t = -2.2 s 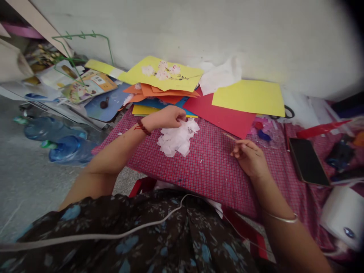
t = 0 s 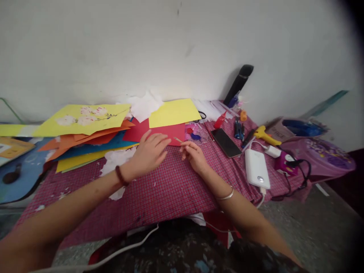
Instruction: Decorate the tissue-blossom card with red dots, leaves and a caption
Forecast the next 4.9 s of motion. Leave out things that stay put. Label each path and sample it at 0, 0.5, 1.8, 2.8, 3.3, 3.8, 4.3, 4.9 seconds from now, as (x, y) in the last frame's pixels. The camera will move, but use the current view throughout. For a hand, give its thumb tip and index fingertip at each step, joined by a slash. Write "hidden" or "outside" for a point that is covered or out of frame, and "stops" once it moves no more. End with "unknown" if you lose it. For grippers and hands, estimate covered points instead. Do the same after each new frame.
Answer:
plain yellow card sheet: (174, 113) (170, 114) (180, 98) (185, 193) (178, 170) (192, 172) (195, 178) (184, 173)
thin wooden stick: (180, 142) (204, 132) (205, 133) hidden hidden hidden hidden hidden
left hand: (166, 150)/(171, 142) (194, 121)/(191, 113) (186, 89)/(183, 97) (170, 232)/(175, 244) (150, 164)/(160, 160) (169, 157)/(170, 155) (169, 159)/(170, 158) (160, 162)/(172, 151)
right hand: (185, 146)/(181, 146) (209, 135)/(207, 134) (208, 135)/(205, 134) (193, 149)/(195, 147) (202, 144)/(204, 141) (219, 138)/(204, 137) (211, 134)/(205, 133) (202, 140)/(206, 141)

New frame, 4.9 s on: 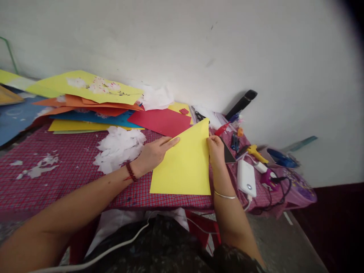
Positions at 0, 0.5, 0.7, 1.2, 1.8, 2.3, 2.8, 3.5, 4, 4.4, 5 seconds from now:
plain yellow card sheet: (184, 164) (185, 164) (185, 165) (178, 191) (188, 190) (188, 190) (188, 190) (187, 182) (178, 164) (175, 157) (174, 151)
thin wooden stick: hidden hidden (217, 134) (205, 139) (207, 138) (206, 137) (211, 134) (210, 133) (211, 133) (204, 138) (196, 139)
red card sheet: (161, 121) (161, 121) (161, 121) (161, 121) (165, 119) (167, 110) stops
left hand: (164, 148)/(178, 140) (167, 145)/(175, 136) (169, 150)/(172, 141) (164, 165)/(163, 168) (175, 132)/(176, 133) (180, 126)/(179, 120) (193, 153)/(193, 149) (192, 224)/(199, 209) (181, 196)/(190, 186) (181, 191)/(185, 179) (187, 199)/(194, 186)
right hand: (207, 139)/(209, 141) (207, 137)/(208, 141) (212, 137)/(213, 140) (204, 139)/(206, 141) (205, 138)/(204, 140) (205, 139)/(203, 140) (208, 138)/(207, 139) (206, 139)/(206, 139) (208, 139)/(207, 139) (204, 140)/(203, 141) (200, 139)/(196, 142)

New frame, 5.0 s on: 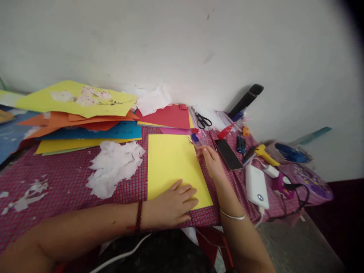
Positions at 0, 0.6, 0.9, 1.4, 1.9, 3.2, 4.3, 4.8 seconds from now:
thin wooden stick: (198, 149) (195, 145) (194, 145) (207, 149) (216, 166) stops
black brush pen: (249, 154) (249, 154) (249, 154) (249, 154) (249, 154) (249, 154) hidden (192, 147)
left hand: (191, 219)/(198, 203) (184, 227)/(193, 210) (183, 223)/(192, 209) (182, 221)/(191, 209) (181, 215)/(190, 208) (183, 219)/(192, 210) (183, 218)/(192, 209) (183, 175)/(181, 171)
right hand: (202, 148)/(197, 151) (205, 149)/(198, 151) (198, 148)/(194, 151) (212, 151)/(208, 153) (218, 177)/(212, 175) (223, 170)/(219, 165) unknown

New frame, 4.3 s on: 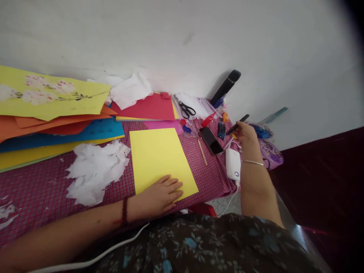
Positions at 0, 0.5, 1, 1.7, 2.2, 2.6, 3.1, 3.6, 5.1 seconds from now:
black brush pen: hidden (178, 141) (196, 134) (207, 131) (184, 146) (177, 152) (176, 152) (170, 177) (215, 128)
black pen cap: hidden (164, 157) (164, 166) (158, 182) (158, 170) (158, 171) (158, 171) (120, 168) hidden
left hand: (176, 204)/(183, 195) (172, 169)/(170, 164) (167, 167)/(161, 175) (169, 179)/(155, 185) (166, 170)/(159, 175) (167, 171)/(158, 176) (164, 170)/(158, 177) (152, 159)/(155, 159) (145, 182)/(156, 175)

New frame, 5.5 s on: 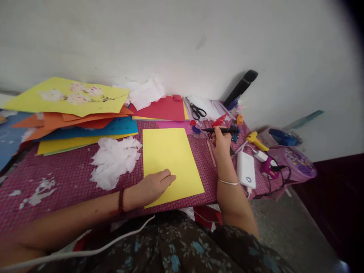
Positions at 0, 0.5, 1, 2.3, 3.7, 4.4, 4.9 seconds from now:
black brush pen: (220, 130) (209, 126) (207, 126) (211, 127) (216, 129) (219, 128) (221, 128)
black pen cap: hidden (165, 195) (164, 195) (165, 192) (163, 179) stops
left hand: (166, 182)/(175, 181) (161, 190)/(166, 193) (160, 191)/(165, 195) (161, 191)/(168, 191) (167, 181)/(170, 178) (165, 182)/(172, 179) (165, 181)/(172, 176)
right hand: (216, 125)/(215, 128) (206, 124)/(207, 126) (203, 124)/(204, 125) (208, 124)/(208, 127) (213, 127)/(214, 127) (217, 127)/(219, 127) (218, 126)/(220, 127)

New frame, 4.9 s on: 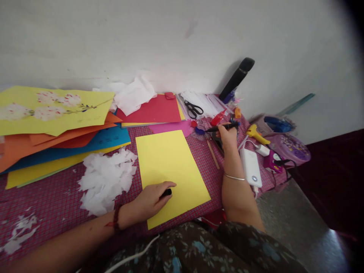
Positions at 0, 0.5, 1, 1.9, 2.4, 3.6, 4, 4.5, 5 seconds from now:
black brush pen: (221, 127) (222, 128) (186, 152) (173, 158) (170, 159) (224, 123) (230, 114) (224, 120) hidden
black pen cap: (167, 193) (167, 193) (159, 177) (152, 171) (153, 170) hidden hidden hidden hidden
left hand: (168, 195)/(175, 187) (169, 194)/(175, 186) (164, 178)/(167, 170) (157, 171)/(157, 169) (158, 172)/(156, 175) (157, 173)/(162, 161) (162, 174)/(165, 166) (166, 182)/(167, 178) (163, 179)/(164, 188)
right hand: (218, 125)/(219, 126) (220, 120)/(222, 126) (181, 150)/(182, 152) (169, 157)/(170, 157) (165, 157)/(168, 157) (224, 138)/(218, 141) (231, 122)/(231, 123) (224, 122)/(228, 121) (233, 124)/(233, 122)

